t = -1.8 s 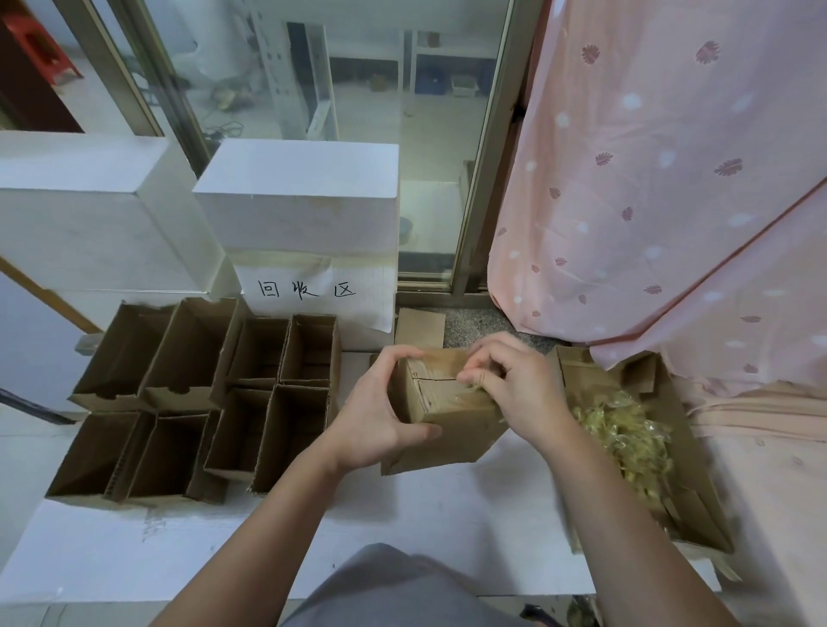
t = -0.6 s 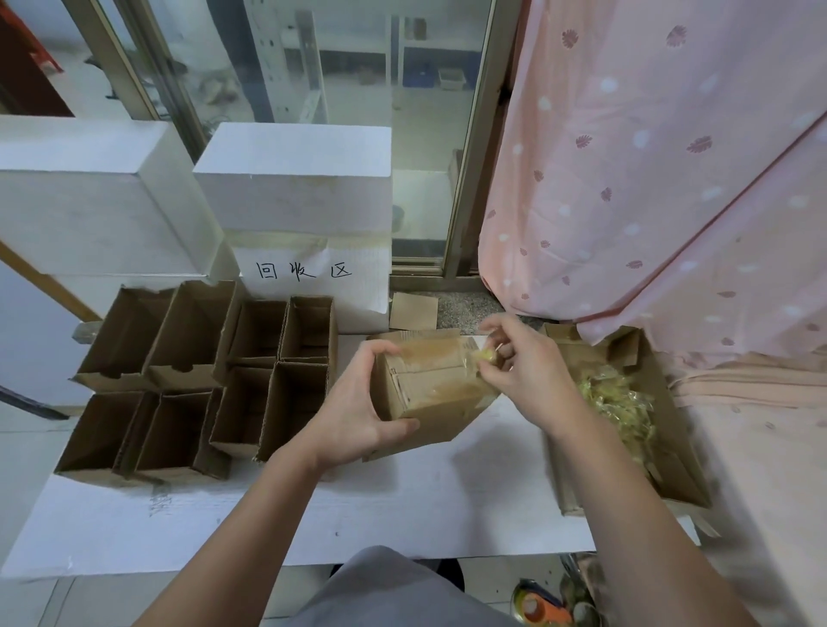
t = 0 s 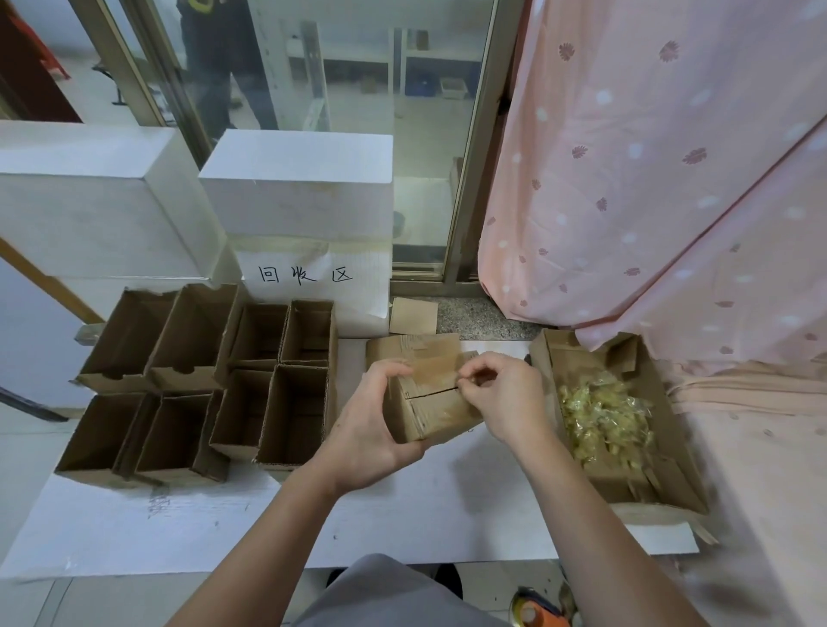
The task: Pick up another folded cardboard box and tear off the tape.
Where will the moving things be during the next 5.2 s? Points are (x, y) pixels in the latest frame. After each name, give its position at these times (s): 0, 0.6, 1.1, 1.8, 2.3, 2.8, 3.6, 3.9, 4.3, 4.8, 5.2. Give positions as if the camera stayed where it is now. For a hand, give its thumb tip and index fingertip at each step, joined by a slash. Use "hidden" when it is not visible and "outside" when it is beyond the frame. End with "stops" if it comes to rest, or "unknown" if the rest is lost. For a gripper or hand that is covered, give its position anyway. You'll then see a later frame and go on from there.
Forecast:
small brown cardboard box: (433, 401) (443, 385) (445, 385) (436, 375) (440, 365) (439, 360) (444, 348) (443, 356) (444, 354) (439, 365) (448, 364)
strip of yellowish clear tape: (459, 381) (477, 360) (490, 360) (452, 344) (449, 339) (451, 338) (464, 333) (468, 338) (462, 335) (462, 351) (468, 332)
left hand: (429, 445)/(412, 369) (431, 432)/(415, 359) (430, 434)/(417, 356) (473, 388)/(425, 332) (468, 376)/(417, 326) (474, 372)/(420, 326) (471, 366)/(435, 314) (477, 375)/(436, 323) (476, 369)/(430, 324) (466, 385)/(436, 342) (475, 371)/(435, 316)
right hand: (462, 385)/(458, 382) (461, 372)/(479, 346) (496, 356)/(498, 363) (457, 354)/(458, 339) (458, 346)/(460, 316) (468, 336)/(461, 327) (475, 345)/(471, 343) (484, 348)/(483, 349) (473, 346)/(470, 330) (487, 360)/(484, 352) (490, 337)/(483, 331)

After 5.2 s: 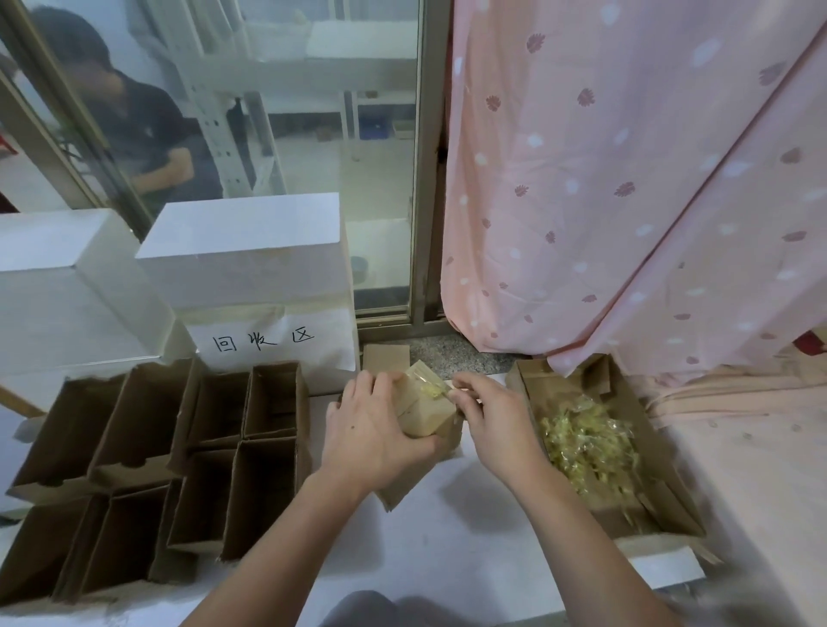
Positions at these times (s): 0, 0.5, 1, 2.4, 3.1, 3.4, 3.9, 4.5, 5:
small brown cardboard box: (416, 424) (415, 421) (406, 429) (375, 433) (378, 446) (385, 448) (406, 456) (415, 446) (419, 450)
strip of yellowish clear tape: (433, 387) (439, 394) (411, 389) (389, 402) (415, 403) (416, 401) (423, 403) (439, 403) (461, 401)
left hand: (443, 431)/(398, 373) (455, 437)/(407, 383) (423, 432)/(385, 371) (393, 458)/(377, 374) (385, 476)/(384, 387) (387, 477)/(389, 387) (400, 479)/(397, 380) (410, 455)/(408, 384) (426, 457)/(409, 381)
right hand: (456, 390)/(449, 383) (463, 416)/(464, 413) (432, 427)/(434, 394) (424, 424)/(405, 390) (438, 414)/(426, 422) (434, 433)/(427, 426) (430, 427)/(441, 426) (440, 411)/(425, 394) (468, 402)/(449, 396)

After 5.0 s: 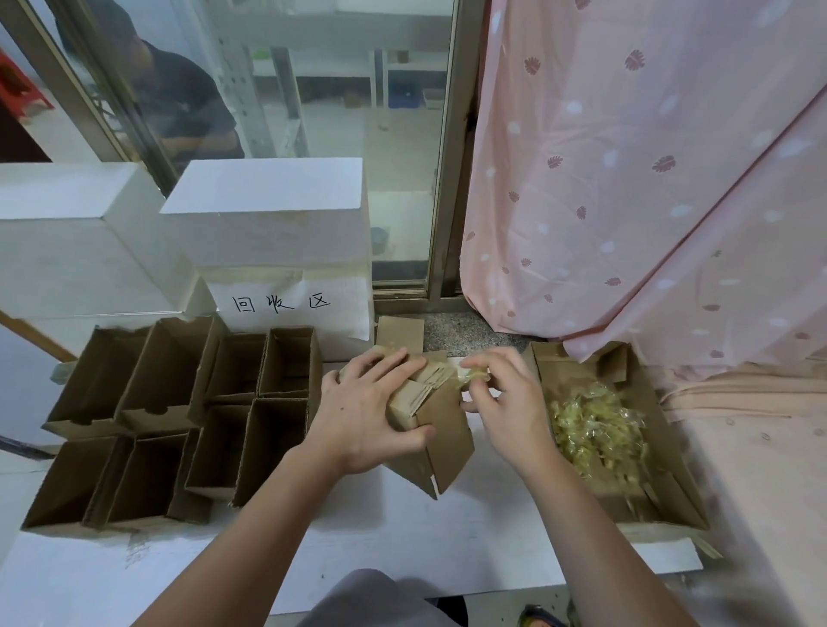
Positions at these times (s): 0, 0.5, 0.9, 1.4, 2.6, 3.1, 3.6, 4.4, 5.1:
small brown cardboard box: (426, 420) (424, 428) (423, 431) (416, 377) (419, 428) (412, 422) (404, 429) (403, 420) (404, 422)
strip of yellowish clear tape: (472, 376) (449, 382) (475, 373) (461, 370) (409, 381) (428, 365) (401, 378) (429, 384) (449, 369)
left hand: (432, 427)/(421, 353) (419, 422)/(413, 358) (420, 424)/(424, 361) (407, 392)/(416, 343) (421, 406)/(406, 363) (409, 402)/(395, 360) (400, 412)/(389, 363) (408, 409)/(389, 369) (402, 405)/(379, 369)
right hand: (478, 378)/(460, 370) (443, 396)/(429, 368) (457, 371)/(463, 375) (452, 368)/(456, 367) (410, 393)/(398, 366) (423, 368)/(421, 369) (409, 382)/(407, 376) (426, 387)/(430, 381) (452, 373)/(446, 362)

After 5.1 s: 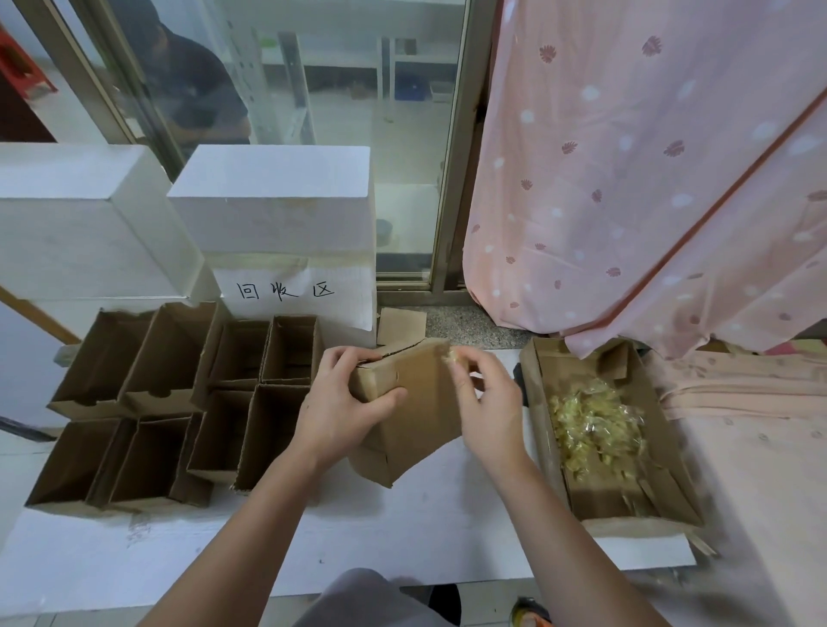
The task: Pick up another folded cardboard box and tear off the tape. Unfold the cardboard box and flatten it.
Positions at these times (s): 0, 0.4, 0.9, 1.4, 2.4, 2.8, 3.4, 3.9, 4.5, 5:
small brown cardboard box: (406, 410) (406, 429) (406, 436) (405, 440) (432, 448) (466, 454) (507, 456) (520, 447) (515, 449) (505, 456)
strip of yellowish clear tape: (452, 358) (468, 375) (467, 375) (464, 386) (535, 395) (544, 411) (599, 431) (600, 438) (586, 464) (580, 452)
left hand: (404, 393)/(383, 357) (405, 416)/(391, 377) (401, 421)/(388, 382) (396, 419)/(381, 385) (429, 443)/(416, 401) (468, 451)/(455, 409) (510, 448)/(494, 409) (529, 440)/(508, 403) (522, 443)/(501, 406) (512, 448)/(495, 409)
right hand: (455, 363)/(449, 351) (457, 374)/(450, 368) (460, 379)/(454, 368) (462, 391)/(451, 385) (524, 390)/(522, 391) (533, 411)/(530, 407) (589, 430)/(601, 419) (604, 445)/(593, 433) (582, 473)/(581, 472) (584, 461)/(576, 446)

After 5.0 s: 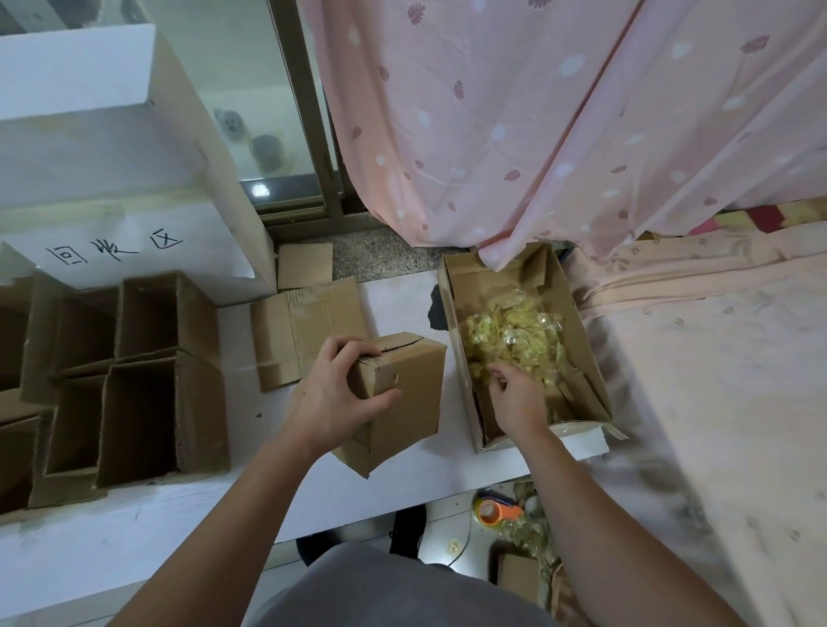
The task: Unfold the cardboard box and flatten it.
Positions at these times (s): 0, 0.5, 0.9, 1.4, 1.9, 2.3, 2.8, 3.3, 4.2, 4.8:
small brown cardboard box: (392, 401) (336, 356) (270, 355) (226, 362) (250, 339) (241, 337) (245, 311) (249, 317) (230, 341) (220, 339)
left hand: (398, 392)/(378, 352) (360, 361)/(332, 325) (265, 377)/(252, 333) (167, 363)/(150, 322) (181, 351)/(198, 326) (179, 350)/(189, 325) (217, 351)/(208, 315) (174, 287)/(157, 249) (199, 339)/(172, 302) (185, 352)/(126, 298)
right hand: (495, 381)/(489, 366) (348, 350)/(359, 311) (274, 374)/(289, 305) (236, 373)/(263, 300) (313, 309)/(317, 271) (274, 318)/(303, 276) (246, 329)/(297, 258) (261, 352)/(282, 265) (244, 368)/(234, 263) (286, 310)/(282, 248)

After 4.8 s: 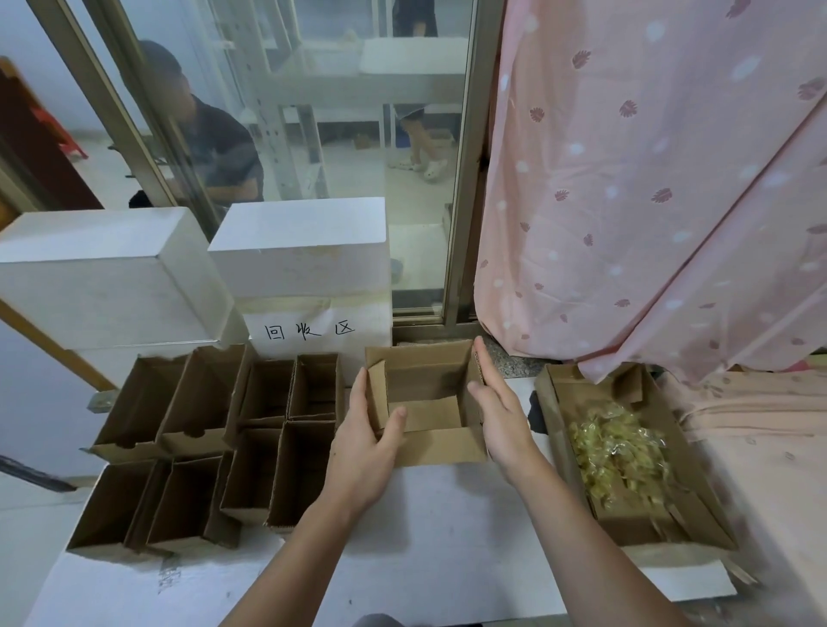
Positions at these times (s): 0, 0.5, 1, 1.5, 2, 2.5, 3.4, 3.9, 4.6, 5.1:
small brown cardboard box: (424, 401) (427, 404) (423, 398) (426, 402) (436, 404) (445, 385) (455, 467) (428, 409) (426, 417) (423, 408)
left hand: (403, 406)/(364, 363) (381, 404)/(366, 354) (378, 392)/(363, 352) (377, 372)/(360, 338) (421, 403)/(364, 333) (400, 392)/(386, 336) (444, 487)/(393, 419) (417, 428)/(377, 382) (415, 429)/(392, 395) (418, 413)/(414, 390)
right hand: (473, 385)/(475, 340) (473, 392)/(488, 352) (460, 400)/(485, 346) (450, 442)/(483, 348) (470, 392)/(514, 337) (468, 394)/(501, 335) (475, 489)/(503, 426) (443, 421)/(461, 375) (439, 427)/(456, 398) (449, 411)/(447, 390)

